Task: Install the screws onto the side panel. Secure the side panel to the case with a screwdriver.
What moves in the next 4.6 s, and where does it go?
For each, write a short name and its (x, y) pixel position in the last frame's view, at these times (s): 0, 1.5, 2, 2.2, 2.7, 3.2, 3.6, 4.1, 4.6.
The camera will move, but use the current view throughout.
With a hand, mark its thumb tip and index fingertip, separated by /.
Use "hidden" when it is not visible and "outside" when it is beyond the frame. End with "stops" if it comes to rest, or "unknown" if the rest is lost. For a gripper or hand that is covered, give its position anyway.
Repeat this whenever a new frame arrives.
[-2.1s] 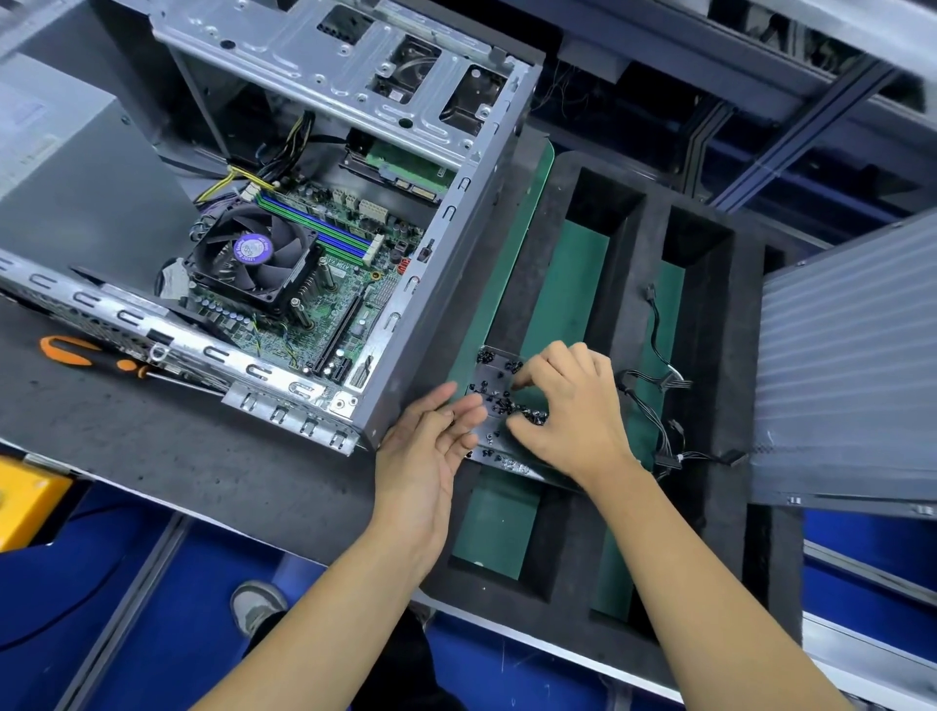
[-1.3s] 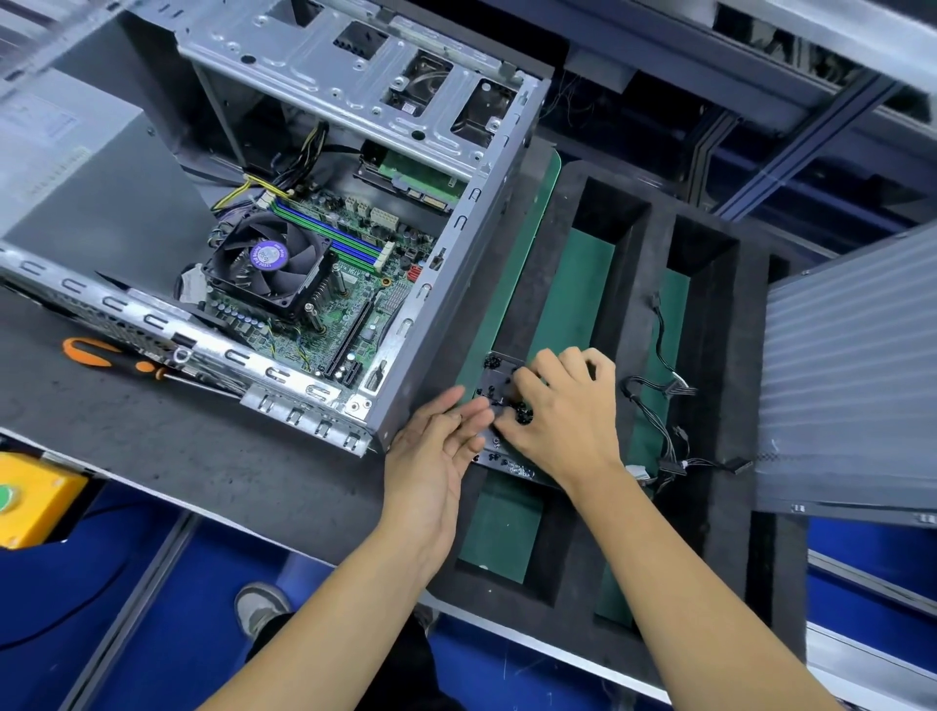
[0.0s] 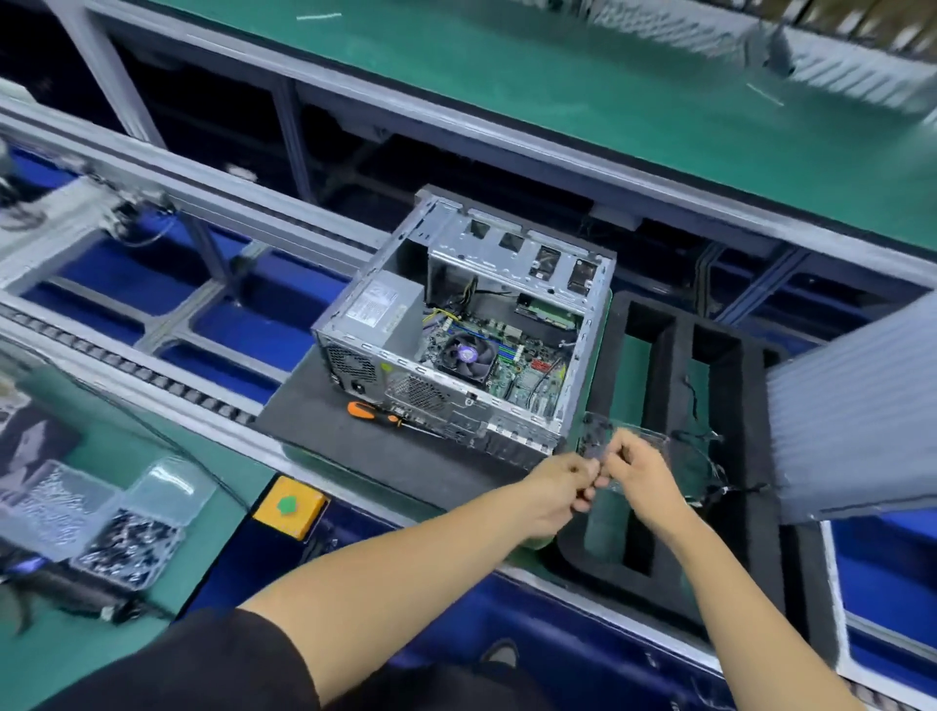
orange and black screwdriver: (391, 419) hidden (388, 429) (390, 433) (369, 457) (334, 452) (305, 434) (328, 435) (351, 445)
small black screw: hidden hidden hidden hidden hidden hidden (326, 367) (338, 367) (351, 373)
left hand: (596, 469)/(601, 475) (324, 416)/(343, 408) (339, 415)/(350, 408) (342, 411)/(343, 409) (328, 391)/(330, 394) (323, 394)/(310, 392) (319, 359)/(328, 357) (337, 362)/(351, 364) (351, 369)/(361, 373)
right hand: (609, 464)/(612, 468) (333, 415)/(358, 408) (358, 409)/(372, 413) (368, 415)/(375, 423) (360, 459)/(355, 455) (321, 479)/(305, 480) (300, 473)/(279, 475) (324, 482)/(307, 470) (350, 494)/(339, 468)

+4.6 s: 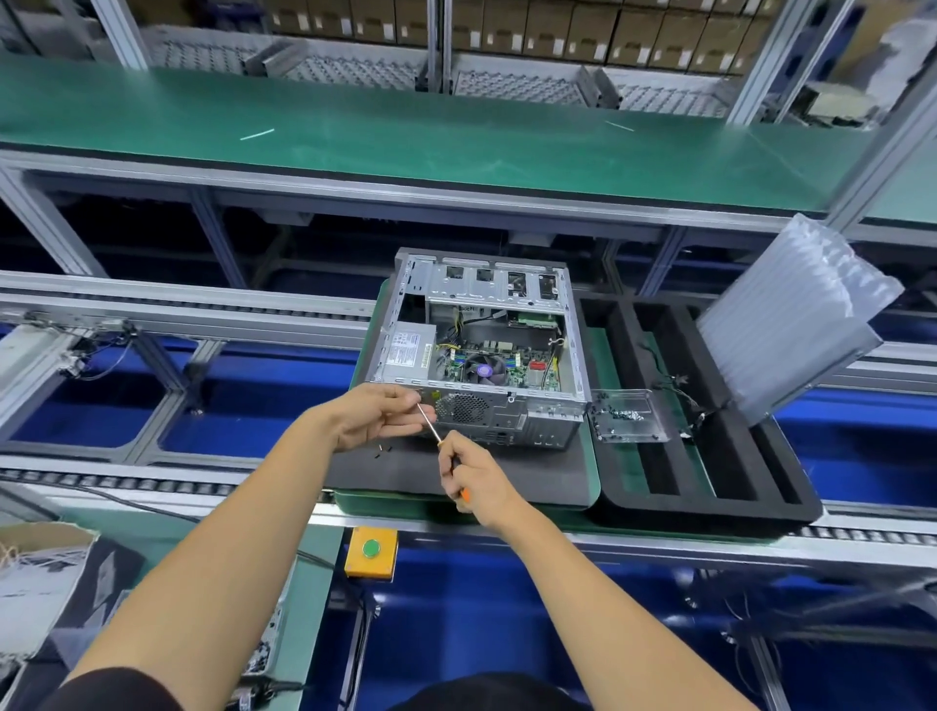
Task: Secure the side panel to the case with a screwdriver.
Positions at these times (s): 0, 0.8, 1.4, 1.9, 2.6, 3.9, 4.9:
orange and black screwdriver: (447, 453) (473, 422) (514, 430) (507, 447) (503, 462) stops
small black screw: (417, 403) (458, 378) (511, 375) (504, 390) (493, 406) stops
left hand: (418, 399)/(423, 402) (458, 370)/(465, 375) (498, 379)/(489, 395) (484, 374)/(463, 385) (487, 377)/(461, 387) (485, 374)/(481, 385) (489, 378)/(484, 385)
right hand: (457, 492)/(447, 471) (477, 448)/(482, 434) (512, 456)/(517, 445) (502, 474)/(510, 461) (499, 488)/(506, 476) (500, 491)/(504, 478) (499, 484)/(503, 470)

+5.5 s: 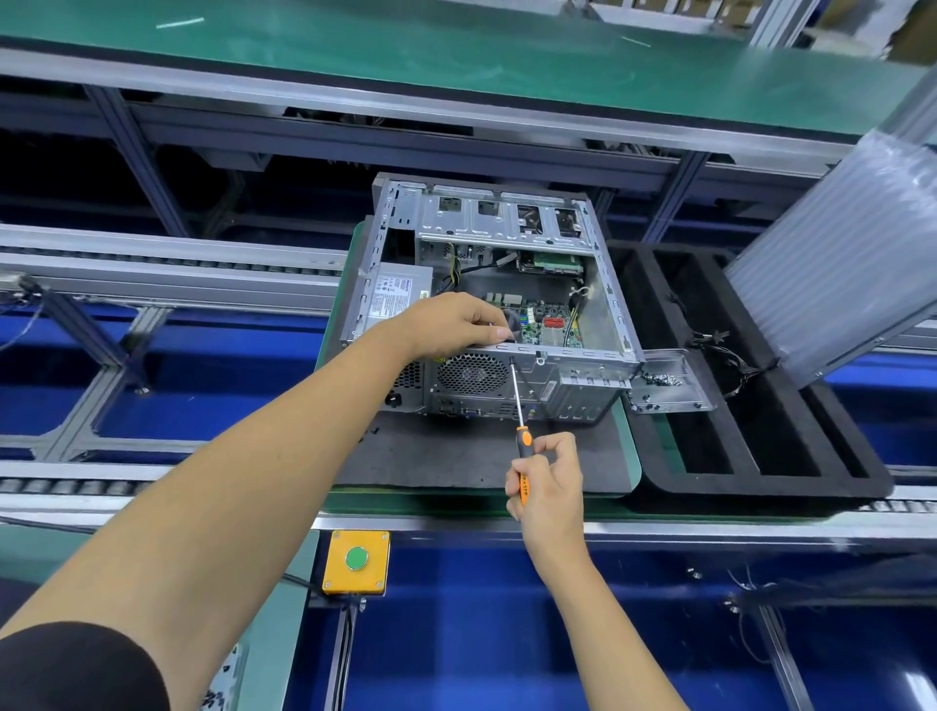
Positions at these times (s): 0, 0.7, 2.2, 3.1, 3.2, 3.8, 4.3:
left hand: (507, 331)/(506, 340) (510, 332)/(513, 341) (515, 355)/(514, 343) (509, 372)/(514, 341) stops
right hand: (520, 468)/(526, 457) (523, 466)/(528, 459) (497, 454)/(500, 457) (508, 442)/(501, 458) (510, 441)/(501, 460) (519, 446)/(511, 451) (520, 445)/(513, 449)

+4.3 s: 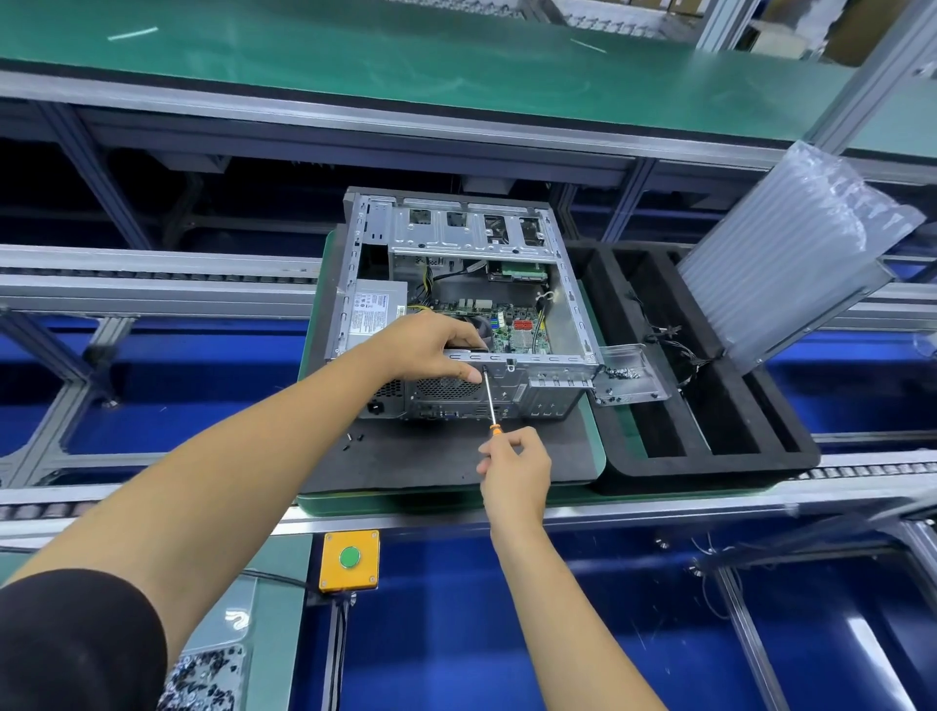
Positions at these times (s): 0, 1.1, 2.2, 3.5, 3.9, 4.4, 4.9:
right hand: (496, 446)/(490, 449) (499, 441)/(487, 448) (492, 444)/(480, 448) (506, 435)/(499, 447) (491, 442)/(481, 451) (488, 447)/(474, 452) (478, 440)/(481, 447)

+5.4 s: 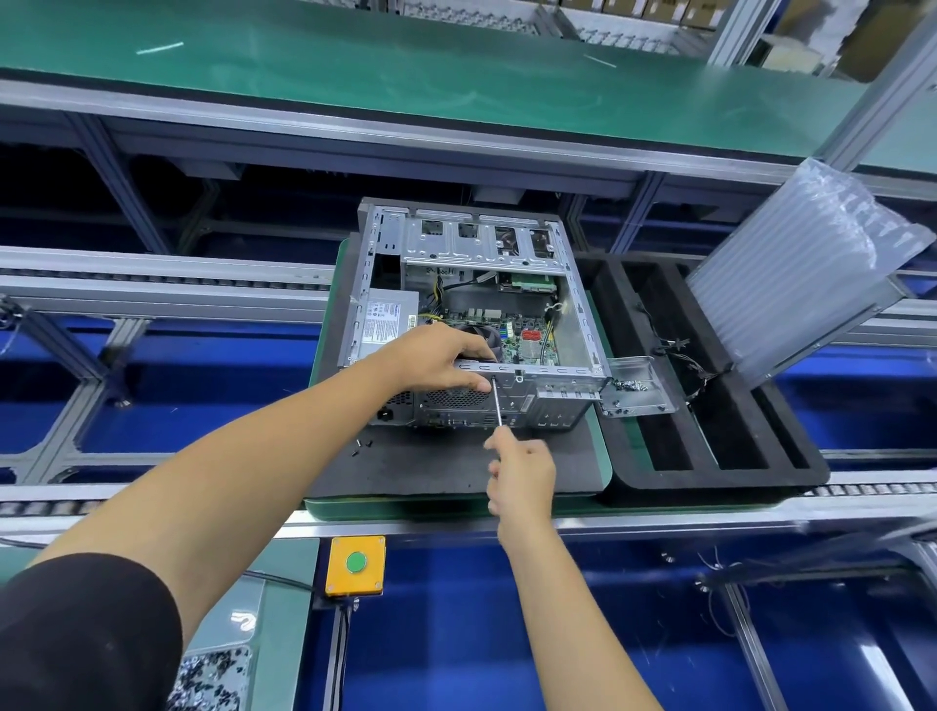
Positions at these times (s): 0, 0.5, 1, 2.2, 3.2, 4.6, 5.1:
right hand: (490, 447)/(499, 454) (491, 454)/(496, 458) (491, 444)/(494, 453) (485, 447)/(479, 460) (504, 457)/(507, 467) (508, 464)/(520, 459) (484, 462)/(484, 461)

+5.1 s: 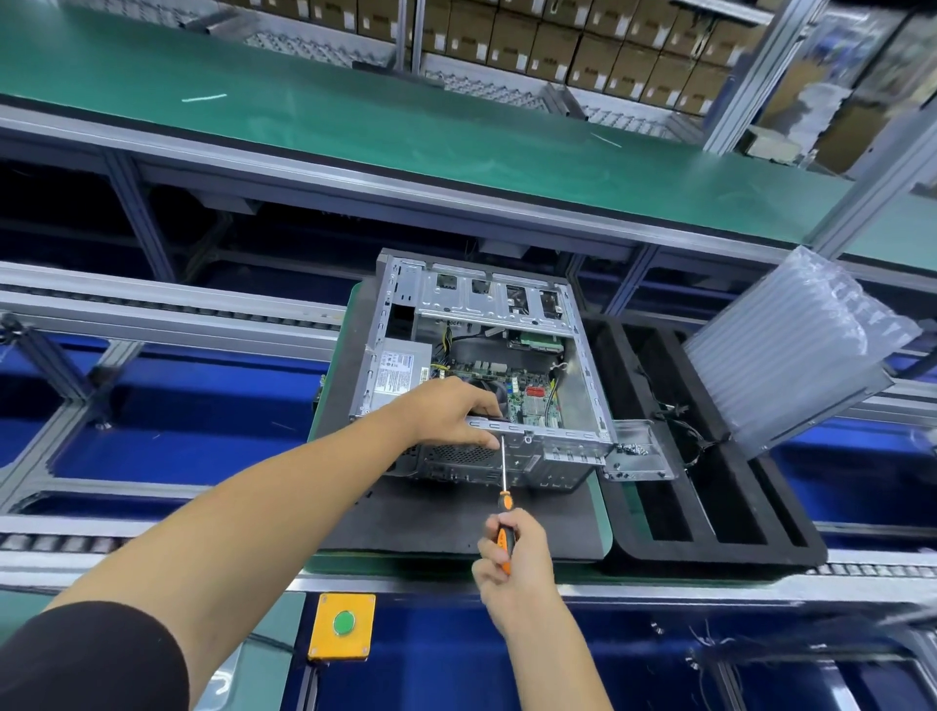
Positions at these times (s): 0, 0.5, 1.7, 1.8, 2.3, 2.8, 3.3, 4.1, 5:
orange and black screwdriver: (505, 501) (492, 501) (514, 498) (514, 498) (482, 530) (481, 541) (483, 550) (498, 552) (501, 541)
small black screw: hidden hidden hidden hidden (364, 491) (406, 488) (451, 485) (468, 487) (494, 478)
left hand: (498, 442)/(495, 415) (498, 442)/(497, 414) (498, 430)/(501, 400) (479, 427)/(481, 399) (375, 500)/(355, 481) (398, 488)/(395, 490) (442, 479)/(453, 486) (463, 481)/(473, 492) (490, 479)/(501, 485)
right hand: (490, 524)/(490, 522) (478, 521)/(478, 520) (513, 512)/(508, 522) (515, 510)/(509, 526) (485, 543)/(484, 562) (482, 551)/(485, 570) (486, 559)/(494, 578) (501, 564)/(511, 580) (499, 556)/(507, 570)

